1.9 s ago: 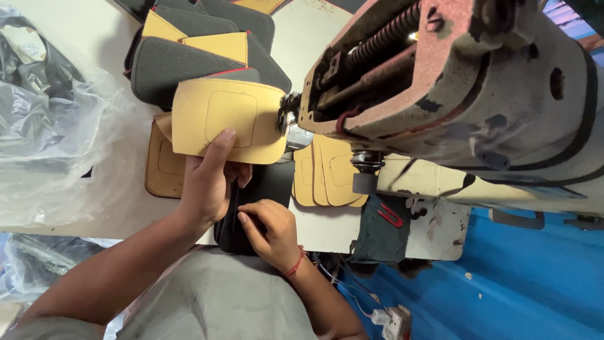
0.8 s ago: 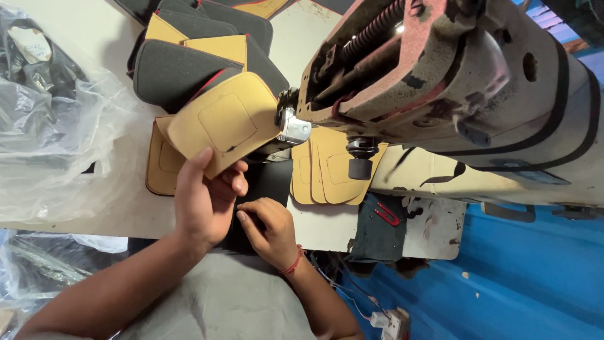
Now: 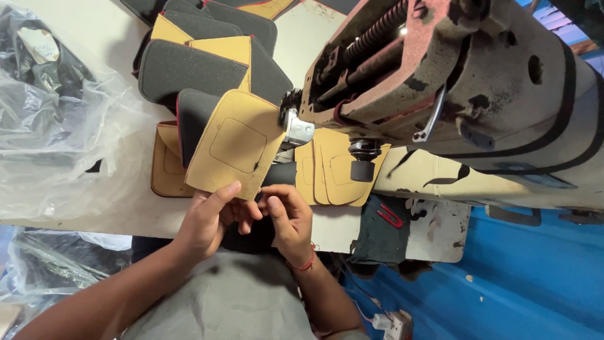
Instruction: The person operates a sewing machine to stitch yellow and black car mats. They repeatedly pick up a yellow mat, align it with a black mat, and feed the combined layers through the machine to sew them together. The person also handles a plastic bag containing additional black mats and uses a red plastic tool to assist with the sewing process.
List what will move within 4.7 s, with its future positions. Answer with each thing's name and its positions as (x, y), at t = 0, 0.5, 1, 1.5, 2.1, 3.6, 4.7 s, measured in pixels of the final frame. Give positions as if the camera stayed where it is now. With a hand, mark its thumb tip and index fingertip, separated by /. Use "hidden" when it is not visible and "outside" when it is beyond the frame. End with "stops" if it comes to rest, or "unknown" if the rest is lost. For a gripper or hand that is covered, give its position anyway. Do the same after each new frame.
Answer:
yellow mat with black backing: (237, 144) (236, 142) (241, 147) (246, 144) (252, 116) (248, 112) (248, 112)
left hand: (233, 184)/(249, 186) (229, 223)/(228, 223) (224, 159)/(215, 133) (234, 172)/(228, 154) (252, 149)/(241, 122) (258, 134)/(236, 98) (245, 214)/(252, 203)
right hand: (272, 200)/(265, 192) (262, 191)/(254, 189) (264, 190)/(257, 192) (276, 191)/(265, 193) (287, 171)/(280, 167) (467, 206)/(494, 209) (331, 185)/(358, 171)

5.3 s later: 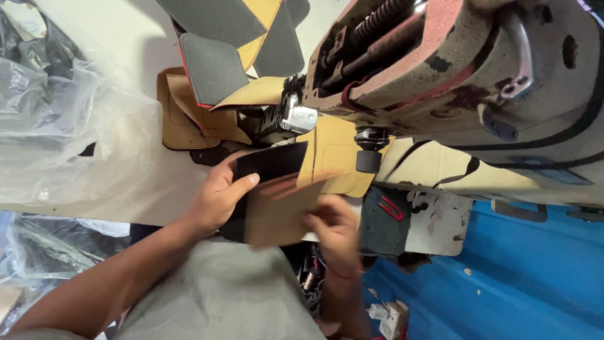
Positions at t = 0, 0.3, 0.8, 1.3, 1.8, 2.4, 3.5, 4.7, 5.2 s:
yellow mat with stitched square: (286, 210) (258, 192) (252, 192) (251, 181) (245, 163) (242, 154) (241, 150) (249, 105) (252, 74)
black mat: (267, 170) (268, 148) hidden hidden hidden hidden hidden hidden hidden
left hand: (256, 176)/(266, 162) (227, 157)/(258, 163) (242, 178)/(250, 163) (240, 175)/(249, 165) (241, 152)/(240, 138) (237, 140)/(237, 128) (236, 179)/(243, 149) (241, 128)/(255, 117) (247, 95)/(256, 83)
right hand: (306, 217)/(310, 205) (283, 204)/(284, 195) (283, 202)/(285, 193) (286, 197)/(295, 187) (285, 163)/(278, 172) (396, 187)/(418, 178) (276, 201)/(263, 196) (284, 160)/(265, 166) (261, 198)/(254, 194)

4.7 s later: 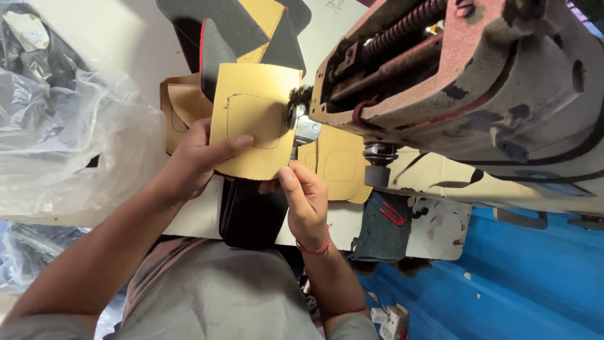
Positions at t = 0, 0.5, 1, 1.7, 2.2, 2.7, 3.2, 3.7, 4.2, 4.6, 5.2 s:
yellow mat with stitched square: (254, 121) (256, 89) (239, 95) (235, 106) (237, 121) (235, 111) (240, 106) (231, 108) (233, 129) (235, 115) (247, 137)
left hand: (245, 140)/(258, 128) (251, 107)/(259, 94) (243, 114)/(247, 109) (245, 129)/(251, 122) (257, 147)/(257, 142) (262, 140)/(259, 136) (228, 126)/(244, 132) (220, 128)/(243, 146) (233, 158)/(269, 162) (235, 219)/(232, 200) (220, 151)/(216, 133)
right hand: (287, 171)/(268, 177) (263, 208)/(256, 203) (260, 208)/(254, 204) (258, 207)/(253, 202) (258, 207)/(254, 203) (257, 206)/(254, 203) (258, 203)/(256, 200) (262, 200)/(257, 196) (257, 206)/(258, 200) (273, 195)/(263, 188) (263, 189)/(252, 182)

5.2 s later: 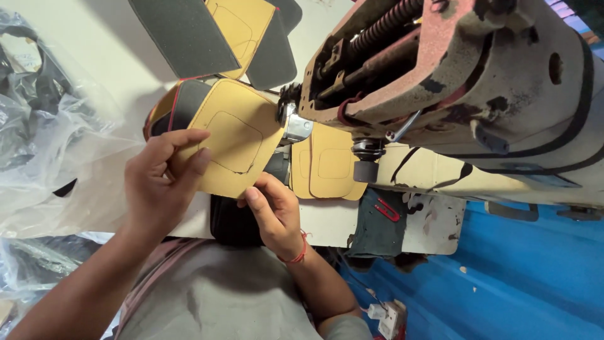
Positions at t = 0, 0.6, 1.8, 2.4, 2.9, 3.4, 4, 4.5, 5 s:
yellow mat with stitched square: (231, 140) (241, 141) (244, 77) (195, 56) (200, 65) (226, 103) stops
black mat: (236, 219) (236, 219) (236, 219) (236, 219) (236, 219) (236, 219) (251, 202) (252, 213) (251, 210)
left hand: (205, 155)/(200, 137) (227, 178)/(223, 151) (238, 112)/(232, 81) (202, 48)/(202, 30) (201, 32)/(213, 32) unknown
right hand: (250, 192)/(239, 185) (274, 189)/(262, 188) (458, 201)/(482, 201) (464, 199)/(488, 199) (461, 196)/(487, 198) (435, 200)/(469, 199) (315, 179)/(348, 163) (316, 177)/(348, 159) (326, 181)/(334, 175)

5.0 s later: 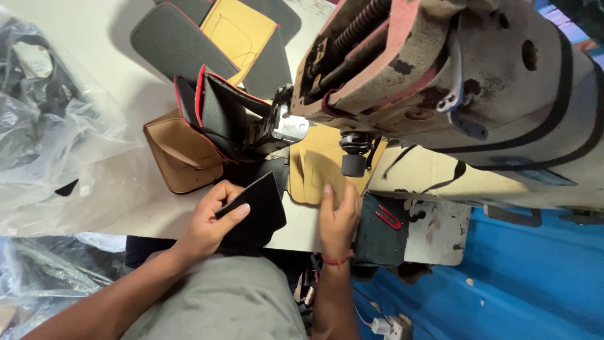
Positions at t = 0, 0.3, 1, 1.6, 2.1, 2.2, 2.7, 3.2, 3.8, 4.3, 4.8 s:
yellow mat with stitched square: (324, 170) (324, 190) (249, 205) (307, 278) (346, 267) (347, 263) (360, 267) (357, 267) (314, 267) (267, 275) (246, 250)
black mat: (253, 212) (251, 203) (252, 163) (305, 253) hidden hidden hidden hidden hidden hidden (260, 200)
yellow mat with red and black reverse: hidden hidden (364, 257) (364, 257) (380, 260) (383, 256) (387, 259) (383, 261) (360, 200) (332, 217) (304, 166)
left hand: (244, 209)/(232, 209) (245, 198)/(235, 198) (223, 175)/(247, 172) (287, 258)/(300, 247) (359, 247)/(363, 244) (365, 248)/(368, 244) (363, 253)/(364, 247) (357, 257)/(362, 252) (319, 225)/(334, 203) (294, 240)/(313, 223) (245, 220)/(238, 180)
right hand: (328, 187)/(336, 182) (336, 192)/(333, 183) (281, 214)/(281, 207) (280, 219)/(276, 213) (269, 219)/(271, 212) (269, 219)/(271, 212) (270, 216)/(273, 209) (266, 212)/(270, 208) (327, 240)/(345, 204) (355, 194)/(327, 180) (310, 172)/(348, 149)

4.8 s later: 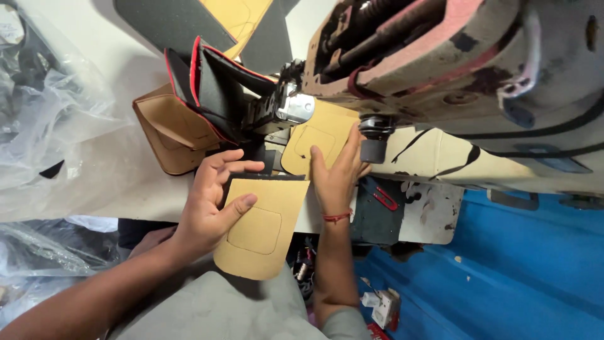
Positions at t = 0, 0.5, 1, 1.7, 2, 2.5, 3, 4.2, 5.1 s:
yellow mat with stitched square: (259, 227) (257, 203) (258, 192) (258, 199) (254, 192) (251, 191) (251, 190) (244, 154) (250, 143)
black mat: (266, 177) (256, 163) (251, 158) hidden hidden hidden hidden hidden hidden
yellow mat with red and black reverse: (317, 140) (304, 151) stops
left hand: (251, 196)/(242, 155) (249, 187)/(250, 169) (246, 179)/(250, 166) (242, 183)/(249, 163) (241, 182)/(249, 160) (237, 181)/(249, 153) (235, 182)/(251, 151) (242, 129)/(242, 109) (241, 121)/(243, 97)
right hand: (314, 148)/(355, 125) (312, 165)/(329, 149) (280, 200)/(293, 190) (293, 200)/(296, 185) (281, 197)/(292, 180) (276, 203)/(288, 181) (281, 199)/(290, 179) (345, 161)/(354, 152) (305, 189)/(298, 172)

